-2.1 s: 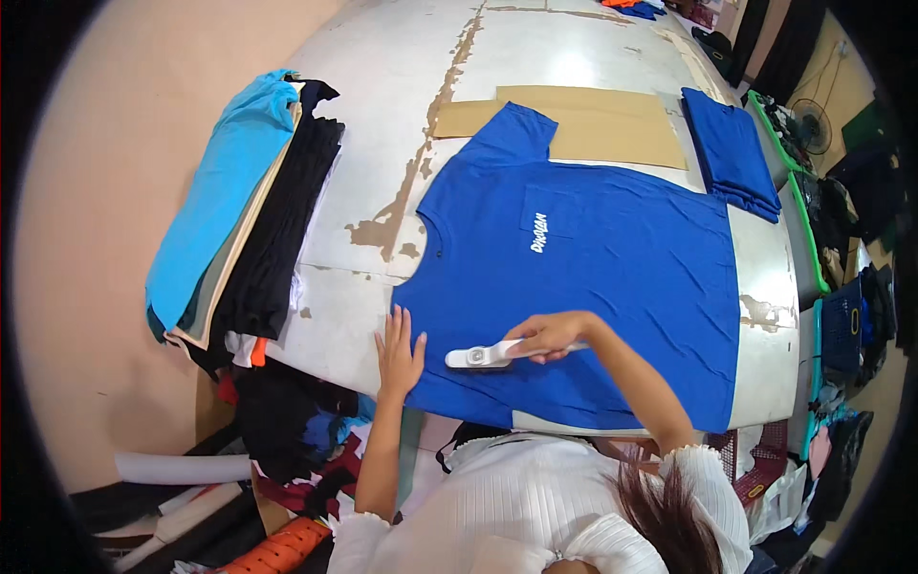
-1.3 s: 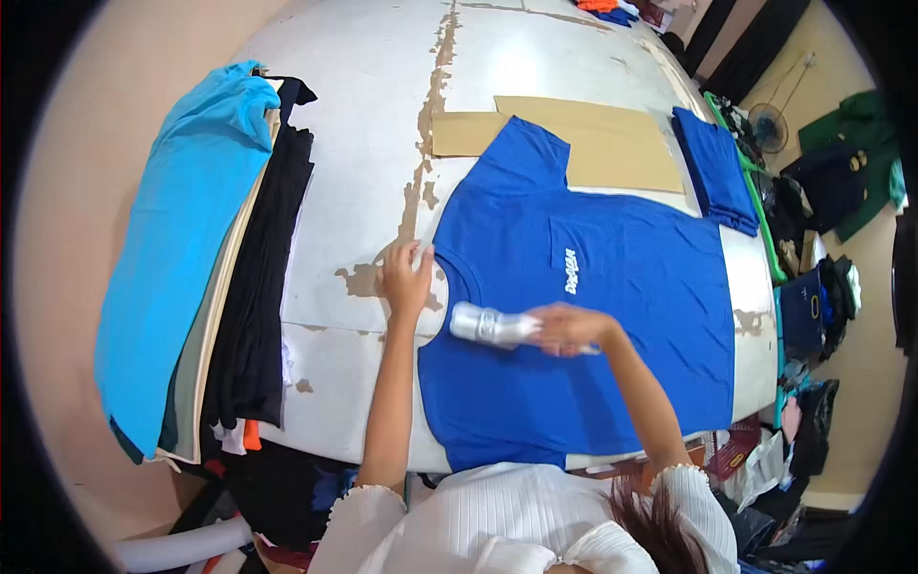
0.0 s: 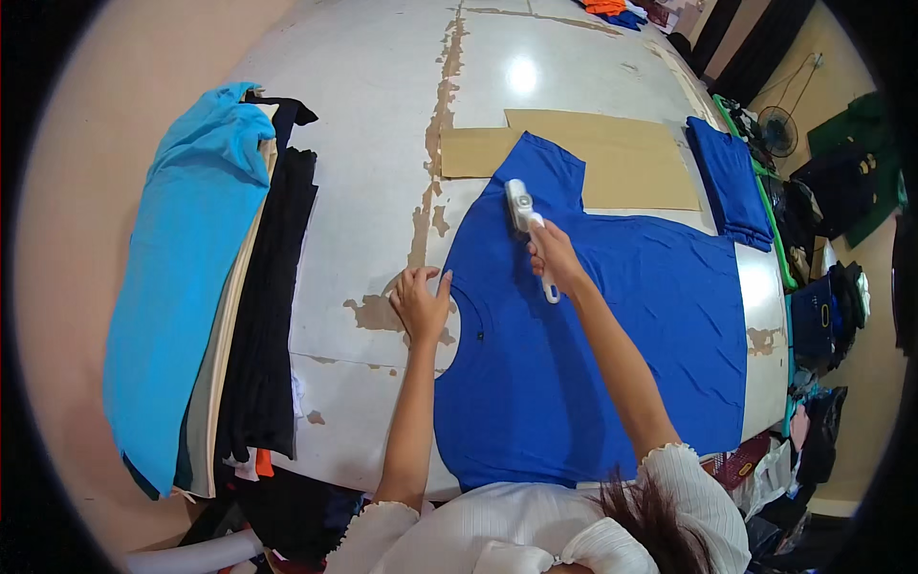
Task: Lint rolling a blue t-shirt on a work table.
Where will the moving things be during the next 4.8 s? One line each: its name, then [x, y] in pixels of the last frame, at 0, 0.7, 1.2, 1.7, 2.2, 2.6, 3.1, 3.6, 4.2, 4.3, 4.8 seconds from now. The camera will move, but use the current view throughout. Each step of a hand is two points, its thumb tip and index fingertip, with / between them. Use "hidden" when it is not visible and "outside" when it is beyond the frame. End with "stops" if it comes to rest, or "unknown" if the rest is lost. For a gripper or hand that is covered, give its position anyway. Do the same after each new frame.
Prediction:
white lint brush: [531, 230] [518, 331] [550, 296] [578, 279] [553, 362] [568, 351] [601, 388] [624, 377] [676, 300] [722, 305] [753, 344]
left hand: [447, 275]/[433, 275] [455, 245]/[452, 234] [483, 255]/[464, 227] [479, 256]/[461, 228] [478, 252]/[466, 223] [476, 252]/[464, 224] [535, 314]/[524, 283] [535, 330]/[525, 297] [644, 415]/[638, 380] [643, 414]/[637, 381] [679, 409]/[677, 377]
right hand: [527, 228]/[520, 235] [525, 329]/[511, 331] [566, 287]/[558, 293] [591, 268]/[582, 275] [566, 350]/[552, 350] [586, 349]/[571, 343] [616, 376]/[602, 374] [637, 365]/[622, 363] [676, 297]/[668, 300] [723, 302]/[724, 299] [741, 357]/[749, 345]

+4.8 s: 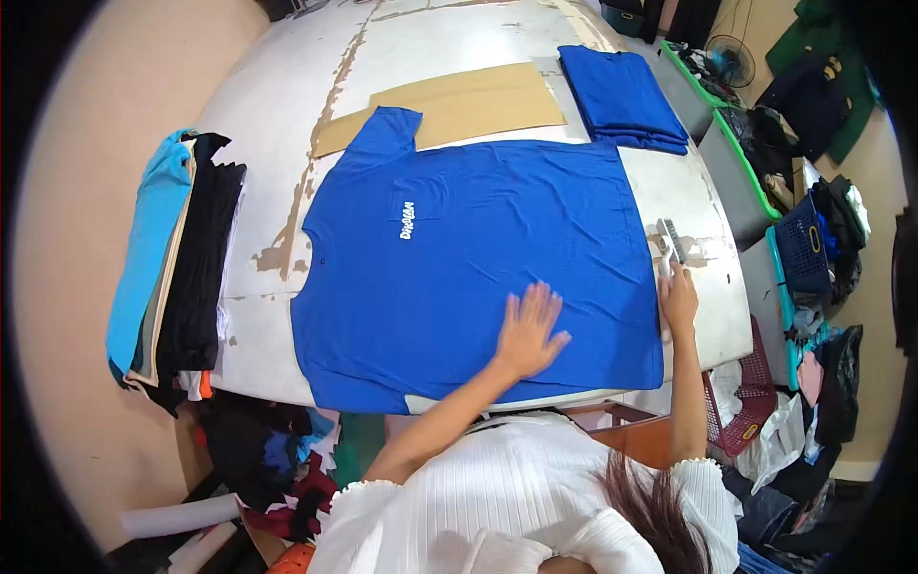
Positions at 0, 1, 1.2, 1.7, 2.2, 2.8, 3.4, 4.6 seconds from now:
blue printed t-shirt: [480, 265] [478, 246] [476, 235] [527, 438] [479, 272] [470, 268] [474, 277] [483, 268]
left hand: [560, 336]/[549, 297] [290, 322]/[295, 316] [219, 346]/[221, 332] [146, 382]/[142, 360] [205, 187]/[212, 178] [359, 342]/[339, 322] [364, 351]/[344, 329] [353, 147]/[344, 141]
right hand: [665, 278]/[674, 264] [666, 272]/[661, 278] [729, 244]/[723, 233] [770, 301]/[771, 284] [715, 182]/[704, 173] [610, 308]/[615, 284] [621, 320]/[628, 296] [571, 237]/[573, 228]

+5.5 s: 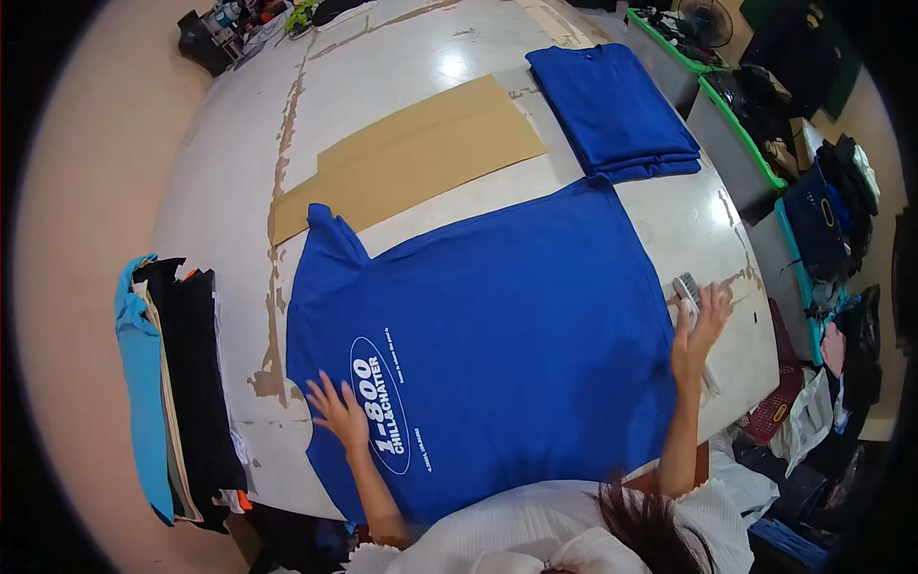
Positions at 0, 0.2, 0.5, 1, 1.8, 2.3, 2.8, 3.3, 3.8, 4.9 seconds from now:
white lint brush: [691, 313] [695, 318] [691, 302] [553, 374] [365, 484] [385, 511] [386, 480] [430, 487] [514, 473] [369, 446]
left hand: [345, 383]/[321, 371] [351, 441]/[330, 432] [354, 455]/[331, 446] [336, 469]/[320, 466] [311, 454]/[321, 454] [328, 452]/[325, 451] [322, 443]/[321, 444] [344, 425]/[327, 400] [346, 429]/[330, 404] [293, 367]/[291, 365]
right hand: [683, 308]/[698, 285] [704, 351]/[714, 342] [684, 338]/[697, 328] [546, 416]/[558, 407] [367, 500]/[351, 487] [377, 516]/[361, 504] [388, 506]/[369, 487] [428, 508]/[428, 488] [487, 503]/[501, 479] [366, 466]/[367, 452]

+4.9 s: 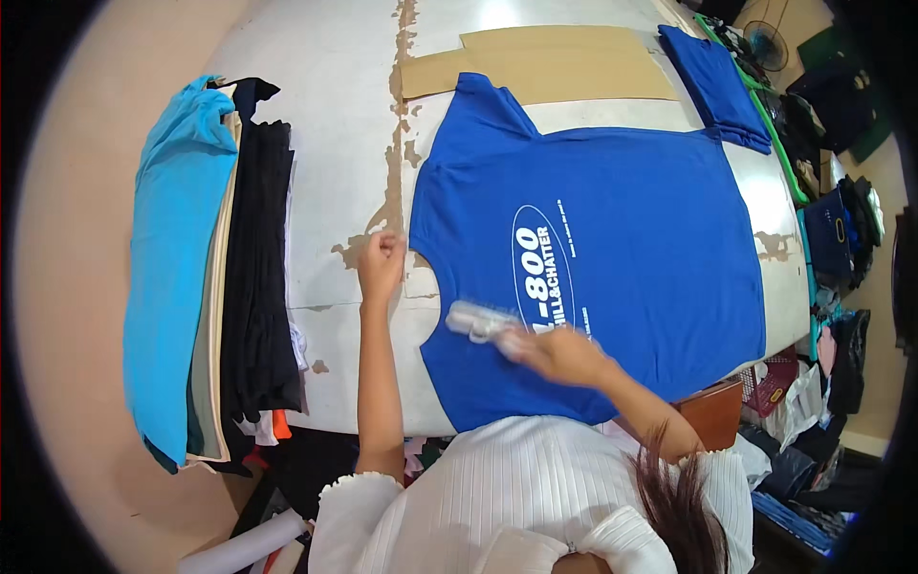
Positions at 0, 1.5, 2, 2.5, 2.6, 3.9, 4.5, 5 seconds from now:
white lint brush: [505, 334] [480, 248] [475, 189] [471, 184] [481, 170] [495, 149] [559, 243] [621, 345]
left hand: [406, 236]/[397, 237] [412, 248]/[403, 250] [413, 249]/[403, 250] [409, 255]/[398, 249] [406, 254]/[397, 248] [435, 141]/[436, 119] [464, 200]/[447, 172] [509, 280]/[485, 244]
right hand: [529, 350]/[519, 337] [500, 252]/[489, 229] [486, 206]/[473, 186] [488, 196]/[474, 174] [495, 191]/[482, 168] [504, 164]/[497, 153] [585, 243]/[580, 227] [639, 357]/[638, 339]

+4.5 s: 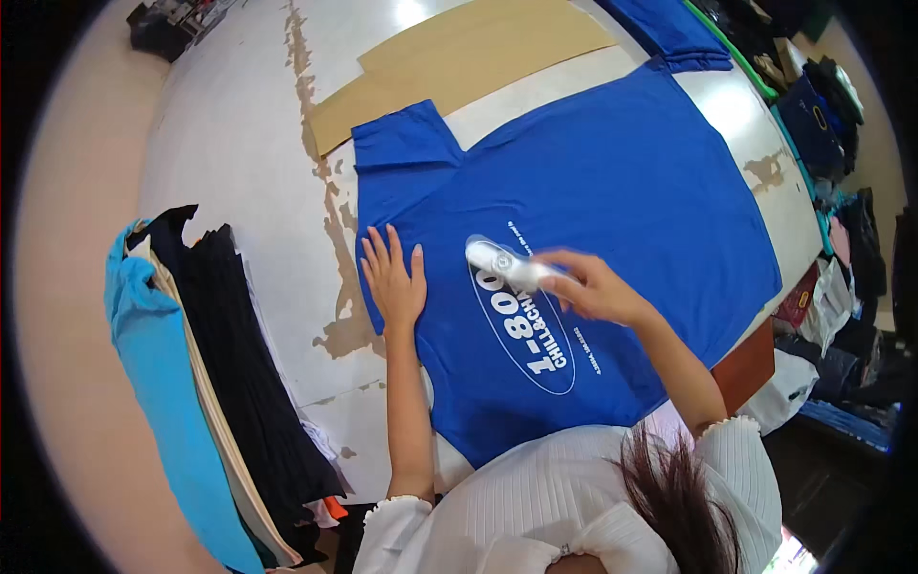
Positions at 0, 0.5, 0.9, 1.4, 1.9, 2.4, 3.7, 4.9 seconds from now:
white lint brush: [528, 273] [627, 353] [679, 369] [694, 367] [662, 402] [695, 338] [757, 259] [748, 242]
left hand: [417, 249]/[388, 225] [490, 323]/[453, 291] [489, 328]/[460, 298] unknown
right hand: [557, 265]/[547, 243] [649, 361]/[644, 338] [692, 384]/[690, 359] [708, 379]/[704, 357] [679, 406]/[670, 382] [708, 352]/[699, 328] [762, 272]/[756, 252] [753, 261]/[748, 237]

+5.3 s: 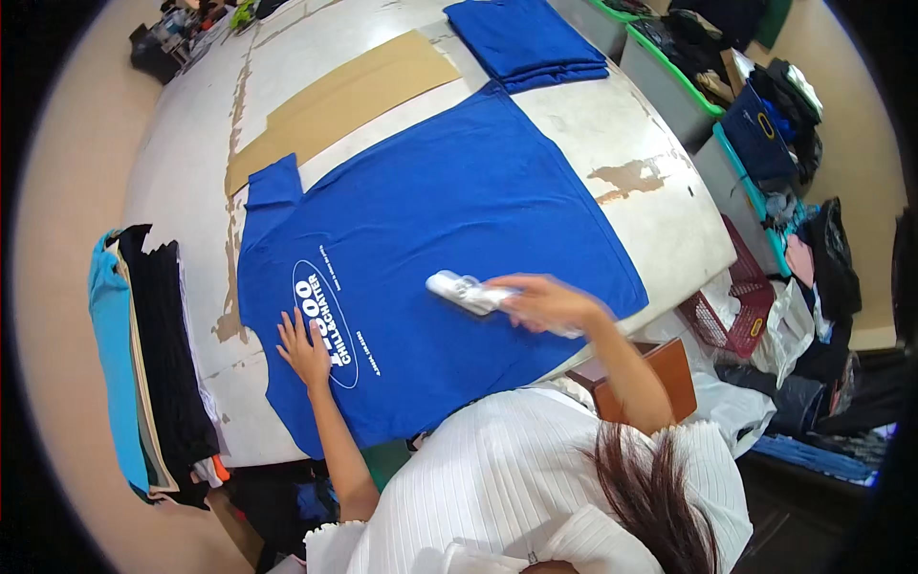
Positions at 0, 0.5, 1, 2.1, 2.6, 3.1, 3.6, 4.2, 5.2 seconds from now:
white lint brush: [492, 300] [675, 194] [421, 322] [611, 172] [394, 306] [520, 137] [417, 192] [354, 196] [376, 211]
left hand: [313, 325]/[295, 310] [314, 323]/[296, 309] [315, 324]/[298, 310] [315, 317]/[299, 307] [330, 220]/[318, 207] [324, 222]/[309, 207] [326, 220]/[309, 209] [331, 218]/[312, 206] unknown
right hand: [511, 302]/[491, 286] [673, 206]/[675, 187] [437, 323]/[416, 312] [597, 176]/[592, 165] [411, 306]/[398, 314] [511, 143]/[512, 126] [422, 195]/[422, 176] [358, 196]/[353, 178] [379, 211]/[372, 196]

